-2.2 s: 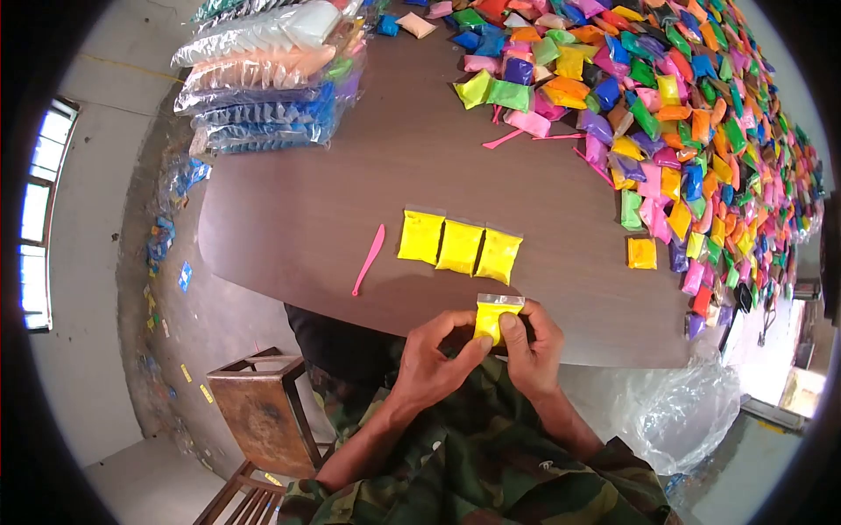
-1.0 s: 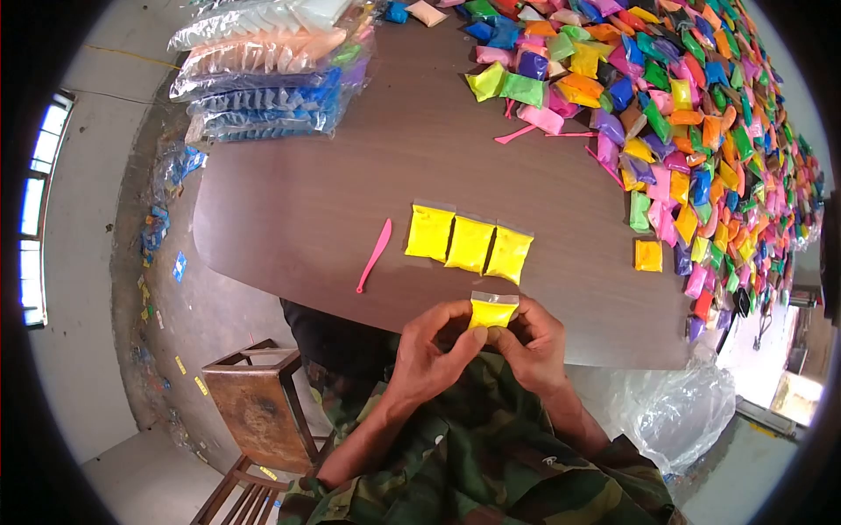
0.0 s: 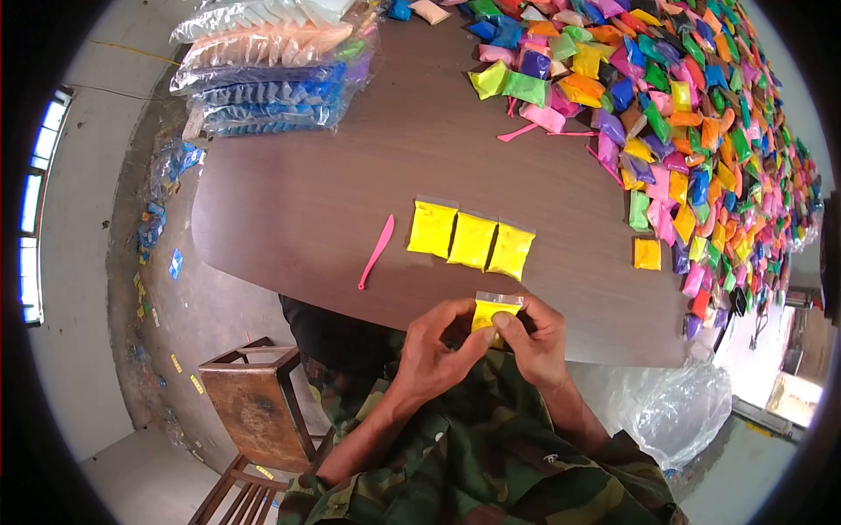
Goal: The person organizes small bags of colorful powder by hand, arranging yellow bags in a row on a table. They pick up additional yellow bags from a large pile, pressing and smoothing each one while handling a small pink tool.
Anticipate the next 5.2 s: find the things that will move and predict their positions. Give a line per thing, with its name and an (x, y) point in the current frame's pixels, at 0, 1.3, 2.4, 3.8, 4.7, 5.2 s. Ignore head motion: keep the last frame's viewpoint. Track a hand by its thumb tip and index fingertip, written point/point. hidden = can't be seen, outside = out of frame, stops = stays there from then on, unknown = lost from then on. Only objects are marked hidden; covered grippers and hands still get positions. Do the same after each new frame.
small yellow powder bag: (495, 314) (492, 315) (527, 313) (535, 308) (532, 329) (532, 331)
pink plastic knife tool: (377, 251) (377, 251) (377, 251) (378, 270) (397, 294) (382, 287)
left hand: (487, 328)/(481, 315) (478, 327)/(476, 314) (405, 286)/(393, 275) (363, 281)/(361, 276) (393, 307)/(388, 302) (371, 298)/(370, 291)
right hand: (497, 317)/(492, 307) (490, 325)/(492, 301) (529, 307)/(531, 293) (519, 357)/(529, 322) (526, 358)/(529, 339) (526, 359)/(530, 340)

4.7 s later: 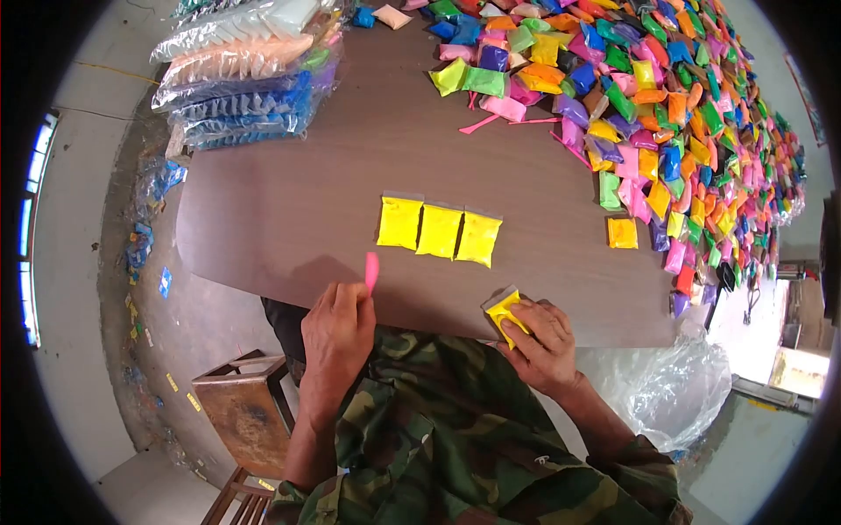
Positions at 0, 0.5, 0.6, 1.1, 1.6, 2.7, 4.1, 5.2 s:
pink plastic knife tool: (369, 287) (354, 281) (355, 281) (368, 292) (451, 313) (491, 313) (477, 319) (465, 324)
left hand: (366, 300)/(360, 296) (344, 293)/(342, 285) (343, 294)/(341, 288) (359, 305)/(358, 303) (442, 324)/(438, 321) (481, 320)/(478, 318) (471, 330)/(468, 330) (458, 335)/(456, 333)
right hand: (505, 344)/(504, 324) (505, 346)/(505, 325) (504, 345)/(507, 326) (509, 342)/(512, 325) (510, 341)/(511, 324) (510, 346)/(514, 326) (516, 335)/(520, 318) (507, 331)/(515, 315)

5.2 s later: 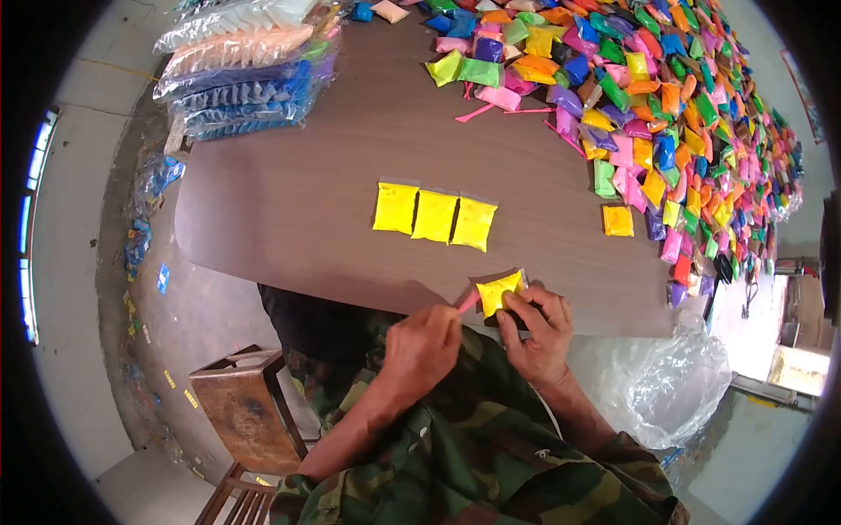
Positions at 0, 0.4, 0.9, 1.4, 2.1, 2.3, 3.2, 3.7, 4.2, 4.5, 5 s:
small yellow powder bag: (501, 294) (500, 295) (497, 295) (501, 296) (500, 297) (501, 298) (528, 286) (513, 297) (513, 300) (513, 304) (512, 306)
pink plastic knife tool: (461, 308) (427, 298) (425, 297) (426, 305) (424, 308) (423, 307) (436, 313) (492, 314) (509, 307) (498, 296) (479, 307)
left hand: (454, 320)/(451, 318) (424, 305)/(419, 304) (421, 305)/(416, 305) (422, 316)/(416, 312) (419, 318)/(414, 315) (419, 316)/(412, 315) (430, 321)/(425, 320) (483, 323)/(481, 320) (507, 315)/(500, 315) (491, 309)/(485, 309) (470, 315)/(468, 317)
right hand: (503, 316)/(511, 299) (495, 332)/(497, 307) (495, 331)/(493, 305) (500, 332)/(503, 298) (489, 334)/(497, 296) (487, 341)/(490, 301) (541, 285)/(544, 274) (531, 296)/(543, 283) (523, 306)/(535, 287) stops

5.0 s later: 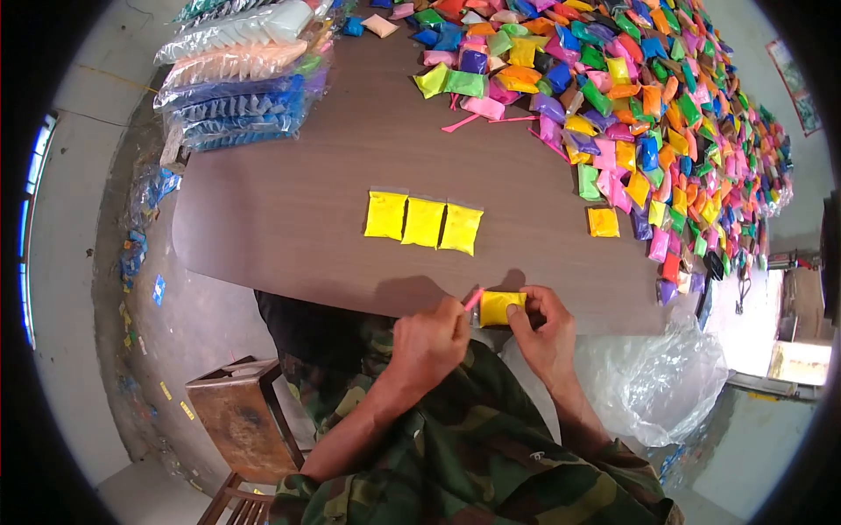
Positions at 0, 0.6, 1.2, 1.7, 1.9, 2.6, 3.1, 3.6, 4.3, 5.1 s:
small yellow powder bag: (501, 308) (511, 275) (382, 212) stops
pink plastic knife tool: (468, 308) (391, 281) (313, 248) (312, 249) (312, 249) (303, 219) stops
left hand: (460, 317)/(458, 318) (387, 290)/(385, 289) (316, 256)/(314, 258) (317, 260)/(311, 260) (316, 260)/(311, 260) (300, 227)/(297, 229) stops
right hand: (513, 308)/(524, 290) (510, 292)/(529, 281) (380, 228)/(380, 215) (369, 240)/(370, 225) (369, 237)/(372, 225) (467, 161)/(472, 151) (511, 107)/(513, 97) (443, 93)/(456, 59) (458, 97)/(481, 68) (583, 145)/(596, 133)

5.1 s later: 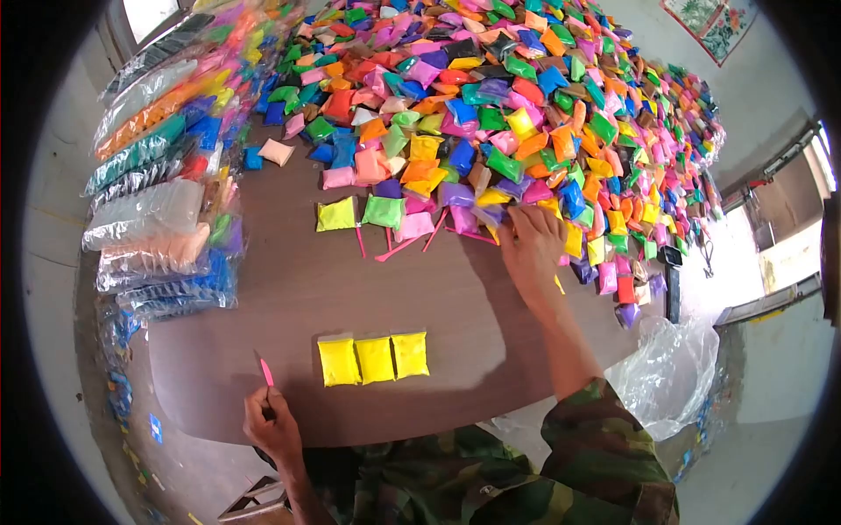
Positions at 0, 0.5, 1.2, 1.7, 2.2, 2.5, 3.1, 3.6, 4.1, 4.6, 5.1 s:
pink plastic knife tool: (271, 383) (269, 384) (270, 383) (269, 383) (271, 384) (270, 384) (286, 397) stops
small yellow powder bag: (522, 123) (522, 123) (522, 123) (520, 123) (530, 157) (509, 249) (475, 329) (441, 394) (426, 416) (411, 428) (408, 430)
left hand: (269, 391)/(269, 392) (268, 392)/(268, 395) (269, 393)/(269, 396) (268, 392)/(268, 395) (269, 392)/(269, 395) (269, 392)/(268, 393) (290, 407)/(284, 405) (414, 425)/(402, 414) (407, 427)/(400, 417) (394, 437)/(391, 434) (410, 448)/(401, 434)
right hand: (503, 225)/(513, 208) (420, 214)/(421, 191) (549, 263)/(557, 250) (524, 140)/(537, 127) (544, 165)/(546, 148) (519, 256)/(512, 249) (482, 324)/(468, 315) (442, 401)/(431, 391) (425, 428)/(414, 413) (412, 441)/(402, 425) (415, 444)/(408, 433)

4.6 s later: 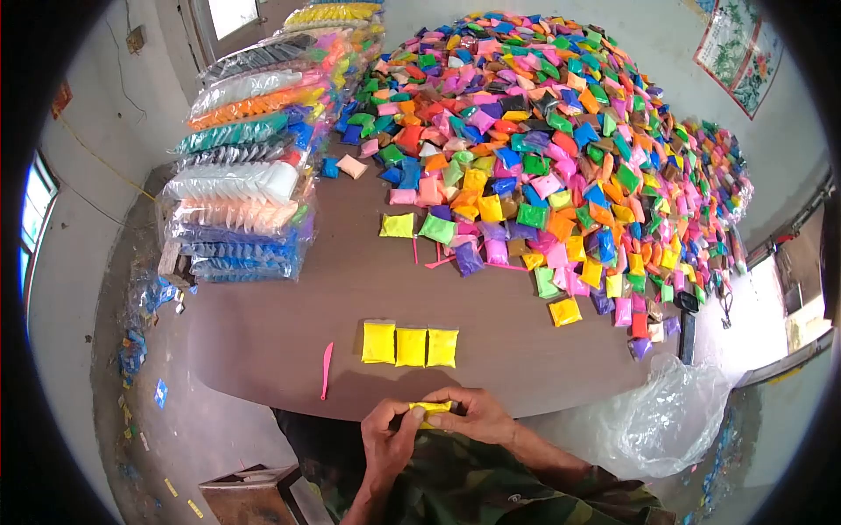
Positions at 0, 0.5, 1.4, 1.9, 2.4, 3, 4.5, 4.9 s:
small yellow powder bag: (430, 412) (426, 415) (438, 425) (473, 420) (482, 392) (504, 380) (554, 373) (545, 372)
left hand: (414, 411)/(411, 410) (425, 426)/(420, 414) (432, 431)/(423, 421) (462, 428)/(456, 418) (471, 405)/(466, 398) (492, 388)/(486, 386) (544, 373)/(533, 380) (533, 383)/(526, 385)
right hand: (429, 418)/(423, 405) (431, 423)/(426, 414) (442, 429)/(439, 410) (469, 420)/(465, 405) (484, 391)/(481, 381) (506, 382)/(498, 370) (557, 371)/(545, 378) (552, 370)/(536, 376)

